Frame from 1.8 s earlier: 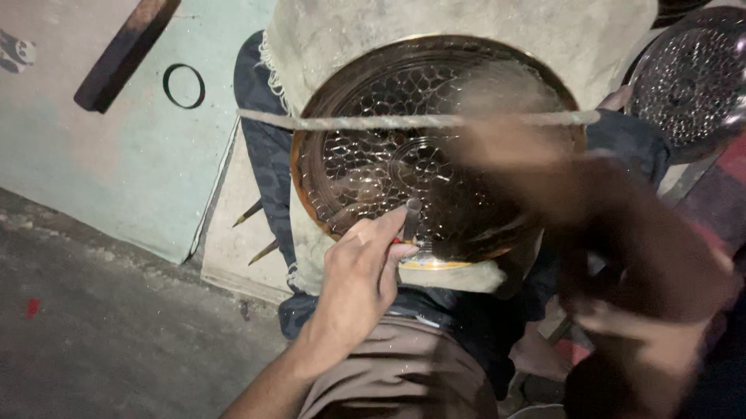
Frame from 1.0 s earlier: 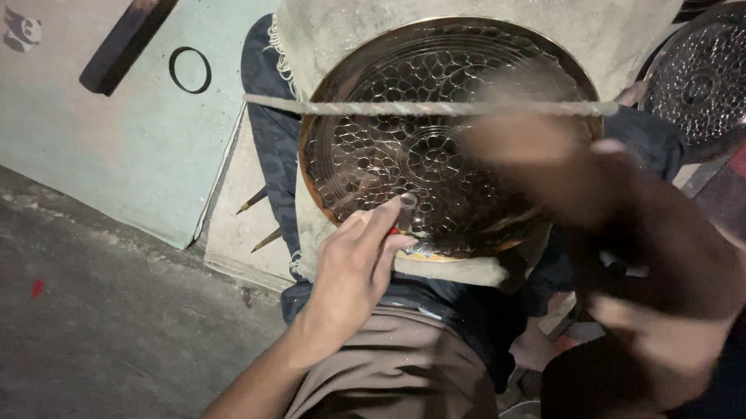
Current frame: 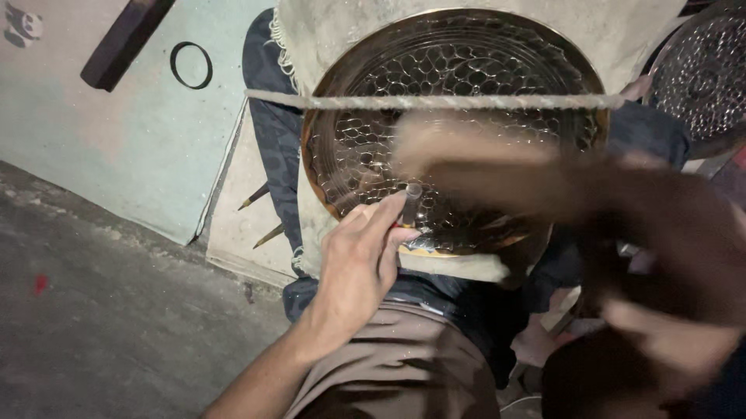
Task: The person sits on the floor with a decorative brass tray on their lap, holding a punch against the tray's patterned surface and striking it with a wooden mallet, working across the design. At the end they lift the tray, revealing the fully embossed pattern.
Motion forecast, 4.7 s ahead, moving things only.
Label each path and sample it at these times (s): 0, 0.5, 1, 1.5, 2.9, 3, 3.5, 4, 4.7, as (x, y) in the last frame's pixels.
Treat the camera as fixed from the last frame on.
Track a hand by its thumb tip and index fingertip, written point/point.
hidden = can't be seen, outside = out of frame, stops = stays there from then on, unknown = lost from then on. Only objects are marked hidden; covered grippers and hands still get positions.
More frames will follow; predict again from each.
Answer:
wooden mallet: (507, 177) (475, 191) (628, 181) (478, 185) (662, 153) (476, 191) (519, 180) (538, 174) (625, 225)
left hand: (399, 234)/(405, 195) (394, 235)/(406, 197) (391, 232)/(402, 190) (385, 233)/(403, 189) (393, 234)/(405, 193) (392, 233)/(403, 192) (387, 233)/(409, 189) (385, 232)/(409, 190) (387, 230)/(394, 184)
right hand: (572, 222)/(544, 181) (559, 218)/(543, 172) (562, 239)/(572, 165) (567, 229)/(539, 181) (558, 264)/(579, 202) (557, 267)/(577, 208) (576, 256)/(602, 205) (588, 261)/(609, 218) (585, 248)/(630, 210)

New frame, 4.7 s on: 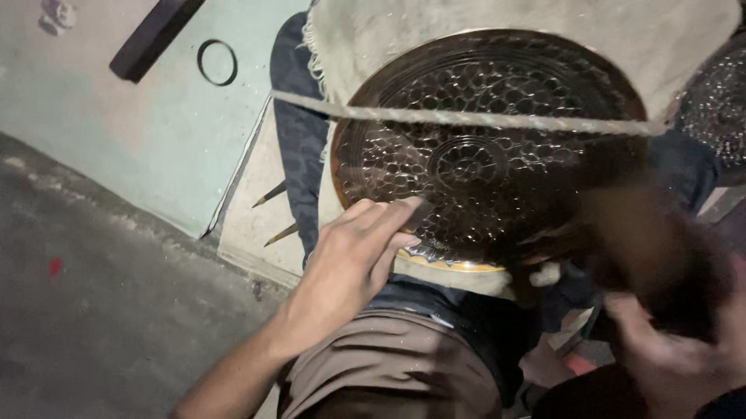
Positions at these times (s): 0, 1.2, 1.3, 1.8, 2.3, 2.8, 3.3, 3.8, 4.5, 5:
wooden mallet: (647, 250) (653, 170) (506, 203) (615, 194) (513, 205) (493, 213) (523, 202) (559, 205) (553, 214) (548, 216)
left hand: (402, 238)/(412, 193) (397, 232)/(416, 195) (397, 234)/(417, 194) (392, 235)/(417, 193) (387, 237)/(419, 197) (391, 234)/(419, 196) (383, 237)/(415, 195) (381, 234)/(414, 194) (379, 244)/(413, 189) (387, 231)/(417, 188)
right hand: (603, 271)/(653, 235) (598, 248)/(666, 190) (567, 276)/(589, 205) (572, 289)/(583, 207) (594, 292)/(584, 224) (582, 302)/(573, 235) (581, 285)/(586, 209) (566, 307)/(564, 209) (590, 290)/(610, 225) (600, 288)/(620, 230)

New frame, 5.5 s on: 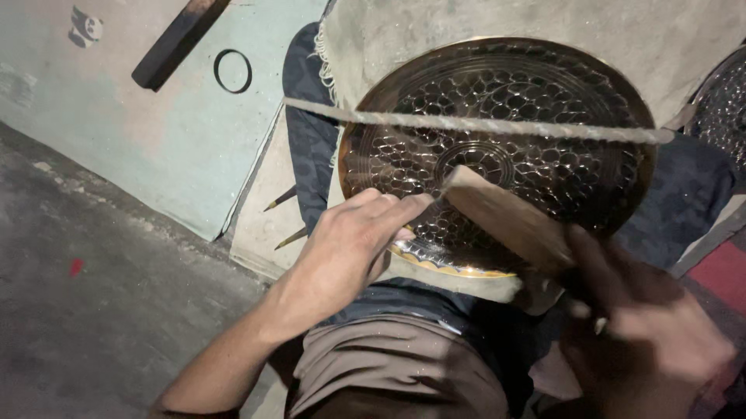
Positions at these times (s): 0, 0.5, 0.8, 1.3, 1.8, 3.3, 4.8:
wooden mallet: (515, 223) (625, 224) (512, 228) (592, 242) (554, 228) (602, 237) (705, 284)
metal punch with red band: (424, 213) (427, 212) (426, 211) (429, 208) (429, 211) (419, 206) (186, 179)
left hand: (403, 233)/(424, 192) (396, 234)/(426, 192) (383, 230)/(427, 191) (394, 226)/(427, 186) (381, 227)/(429, 187) (370, 225)/(418, 184) (208, 189)/(211, 168)
right hand: (553, 286)/(595, 237) (593, 320)/(606, 281) (566, 301)/(581, 248) (579, 290)/(605, 241) (569, 293)/(587, 239) (563, 302)/(573, 241) (620, 294)/(656, 298)

